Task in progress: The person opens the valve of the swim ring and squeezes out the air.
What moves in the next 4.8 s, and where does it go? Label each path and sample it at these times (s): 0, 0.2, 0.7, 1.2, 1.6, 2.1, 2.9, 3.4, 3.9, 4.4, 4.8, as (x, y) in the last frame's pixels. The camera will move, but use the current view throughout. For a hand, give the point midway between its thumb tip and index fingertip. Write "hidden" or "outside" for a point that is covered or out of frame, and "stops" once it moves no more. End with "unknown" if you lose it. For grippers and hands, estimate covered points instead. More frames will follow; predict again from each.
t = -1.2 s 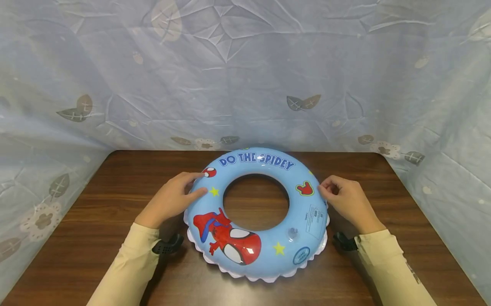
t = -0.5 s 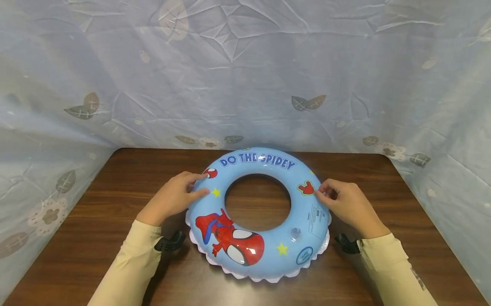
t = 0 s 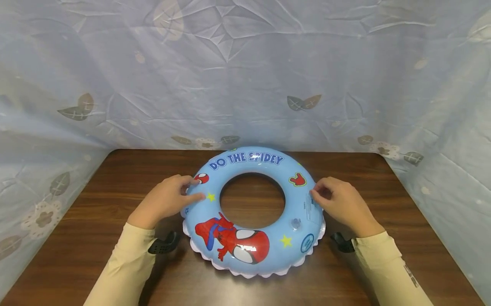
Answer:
right hand: (312, 193) (311, 193) (308, 187) (306, 195) (306, 192) (296, 192) (299, 187) (301, 185) (302, 183) (304, 180) (309, 180)

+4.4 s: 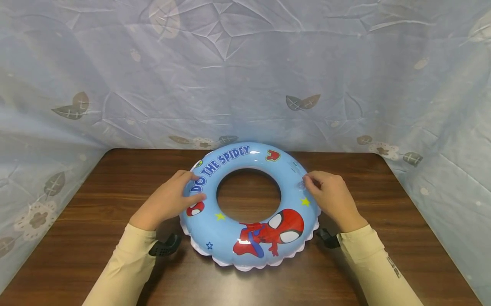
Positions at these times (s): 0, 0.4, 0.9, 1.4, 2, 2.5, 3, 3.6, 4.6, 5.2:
left hand: (201, 187) (203, 185) (208, 193) (206, 192) (211, 194) (212, 195) (228, 195) (244, 226) (247, 230) (248, 230)
right hand: (303, 180) (307, 180) (301, 193) (303, 192) (305, 184) (303, 181) (300, 196) (283, 213) (280, 216) (270, 225)

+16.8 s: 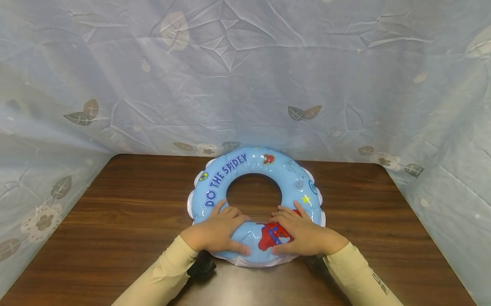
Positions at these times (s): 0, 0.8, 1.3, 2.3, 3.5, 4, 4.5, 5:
left hand: (251, 235) (251, 234) (251, 234) (239, 220) unknown

